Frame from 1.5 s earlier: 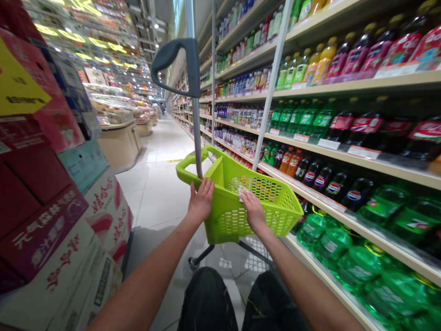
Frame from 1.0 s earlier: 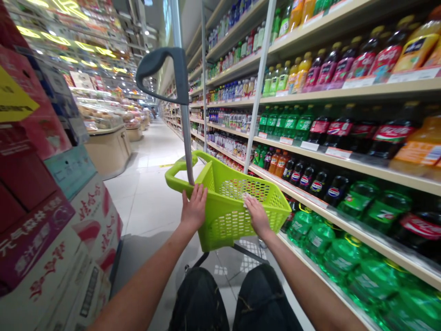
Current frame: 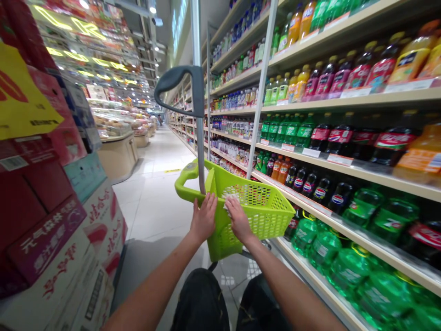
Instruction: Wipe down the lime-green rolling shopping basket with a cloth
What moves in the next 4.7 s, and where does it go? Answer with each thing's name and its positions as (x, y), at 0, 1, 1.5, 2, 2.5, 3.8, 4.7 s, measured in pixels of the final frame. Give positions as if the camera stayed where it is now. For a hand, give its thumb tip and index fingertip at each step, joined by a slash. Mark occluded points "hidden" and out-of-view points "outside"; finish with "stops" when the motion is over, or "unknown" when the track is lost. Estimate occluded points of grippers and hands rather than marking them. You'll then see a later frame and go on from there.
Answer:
lime-green rolling shopping basket: (238, 207) (235, 205) (235, 208) (235, 206) (235, 206) (234, 204) (227, 212)
crumpled off-white cloth: (229, 200) (210, 198) (238, 212) (251, 222) (260, 229) (283, 233) hidden
left hand: (210, 214)/(217, 197) (189, 209)/(198, 189) (200, 216)/(206, 196) (217, 211)/(222, 197) (221, 215)/(226, 201) (222, 217)/(227, 201) (183, 211)/(187, 188)
right hand: (236, 215)/(226, 201) (213, 219)/(204, 210) (241, 227)/(230, 219) (253, 233)/(242, 224) (267, 239)/(254, 228) (287, 239)/(280, 224) (197, 155)/(182, 153)

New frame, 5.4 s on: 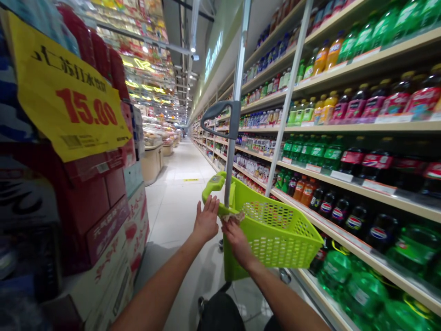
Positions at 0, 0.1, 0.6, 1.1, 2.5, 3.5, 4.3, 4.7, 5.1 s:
lime-green rolling shopping basket: (260, 225) (260, 225) (263, 226) (268, 225) (246, 220) (238, 220) (255, 230) (259, 230) (260, 232)
crumpled off-white cloth: (233, 219) (228, 236) (247, 209) (231, 202) (248, 209) (247, 211) (248, 201) (222, 195) (230, 198)
left hand: (213, 222)/(218, 200) (214, 222)/(218, 200) (219, 225)/(225, 203) (222, 213)/(226, 201) (229, 213)/(234, 200) (246, 221)/(251, 215) (246, 206)/(248, 202) (220, 197)/(223, 193) (231, 201)/(234, 197)
right hand: (226, 236)/(219, 228) (225, 250)/(216, 244) (253, 223)/(244, 210) (236, 217)/(228, 201) (251, 214)/(244, 201) (257, 218)/(253, 208) (279, 223)/(275, 224) (292, 226)/(286, 227) (303, 228)/(294, 227)

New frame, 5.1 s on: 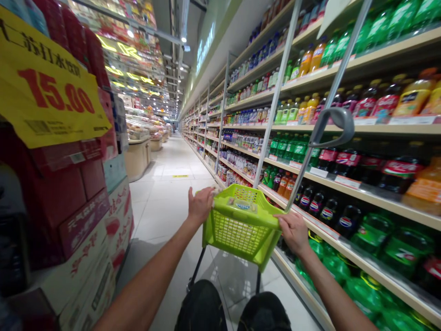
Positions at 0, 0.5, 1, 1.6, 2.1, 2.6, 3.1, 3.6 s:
lime-green rolling shopping basket: (241, 222) (232, 221) stops
crumpled off-white cloth: (214, 191) (244, 199) (247, 201) (239, 196) (239, 197) (222, 194) (213, 195) (203, 189)
left hand: (215, 194)/(218, 191) (240, 204)/(244, 199) (244, 208)/(248, 202) (243, 207)/(246, 201) (240, 205)/(243, 200) (224, 199)/(227, 195) (215, 197)/(217, 193) (204, 193)/(206, 189)
right hand: (279, 217)/(272, 218) (268, 211)/(265, 201) (270, 210)/(268, 199) (291, 210)/(290, 198) (286, 211)/(285, 198) (264, 209)/(267, 194) (261, 210)/(265, 195) (266, 212)/(268, 197)

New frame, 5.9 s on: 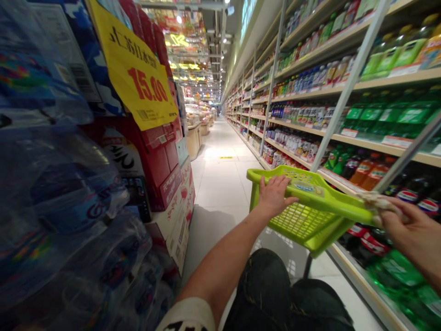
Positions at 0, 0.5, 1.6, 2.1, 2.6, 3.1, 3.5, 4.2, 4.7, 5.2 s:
lime-green rolling shopping basket: (303, 207) (303, 208) (296, 200) (296, 200) (298, 201) (299, 201) (300, 203) stops
crumpled off-white cloth: hidden (376, 202) (332, 191) (321, 187) (312, 184) (324, 188) (296, 178) (298, 180) (273, 175) (286, 180)
left hand: (299, 198)/(291, 180) (298, 198)/(290, 179) (282, 193)/(282, 178) (274, 193)/(281, 180) (317, 195)/(312, 181) (318, 195)/(319, 186) (292, 186)/(296, 179) (291, 186)/(294, 180) (272, 178)/(276, 174) (284, 185)/(287, 180)

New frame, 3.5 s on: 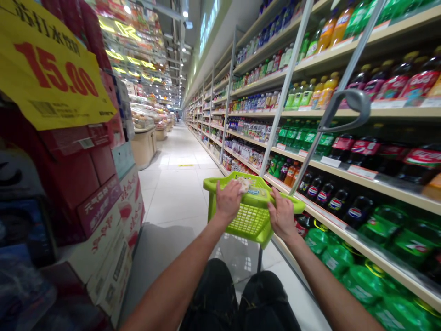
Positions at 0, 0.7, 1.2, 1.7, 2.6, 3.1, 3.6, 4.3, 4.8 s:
crumpled off-white cloth: (243, 185) (244, 186) (224, 184) (235, 187) (237, 189) (253, 195) (252, 190) (299, 198) (266, 192)
left hand: (240, 192)/(243, 186) (239, 192)/(242, 187) (224, 186)/(227, 182) (233, 192)/(236, 187) (230, 195)/(235, 185) (247, 199)/(251, 190) (252, 200)/(250, 182) (235, 199)/(232, 187) (237, 200)/(235, 188)
right hand: (270, 203)/(272, 187) (268, 206)/(269, 189) (269, 207)/(270, 190) (270, 207)/(270, 191) (270, 207)/(269, 193) (270, 208)/(269, 194) (250, 198)/(250, 183) (306, 199)/(298, 198) (263, 205)/(255, 198)

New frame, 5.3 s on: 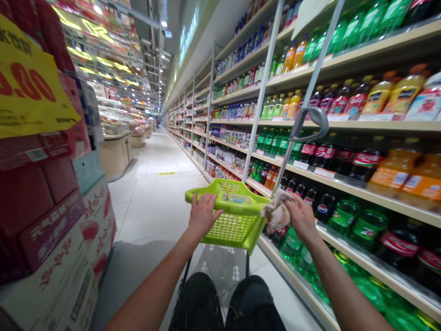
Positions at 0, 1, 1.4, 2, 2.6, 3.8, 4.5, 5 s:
crumpled off-white cloth: (277, 211) (224, 203) (228, 200) (256, 193) (258, 198) (248, 216) (252, 231) (250, 244)
left hand: (220, 209)/(218, 196) (223, 209)/(221, 197) (213, 206)/(209, 195) (222, 213)/(217, 196) (227, 215)/(231, 199) (232, 219)/(233, 207) (258, 234)/(255, 231) (258, 242)/(258, 239)
right hand: (281, 201)/(274, 197) (234, 209)/(225, 199) (238, 207)/(230, 197) (261, 198)/(254, 189) (264, 207)/(257, 195) (255, 217)/(254, 205) (264, 231)/(260, 222) (253, 260)/(253, 230)

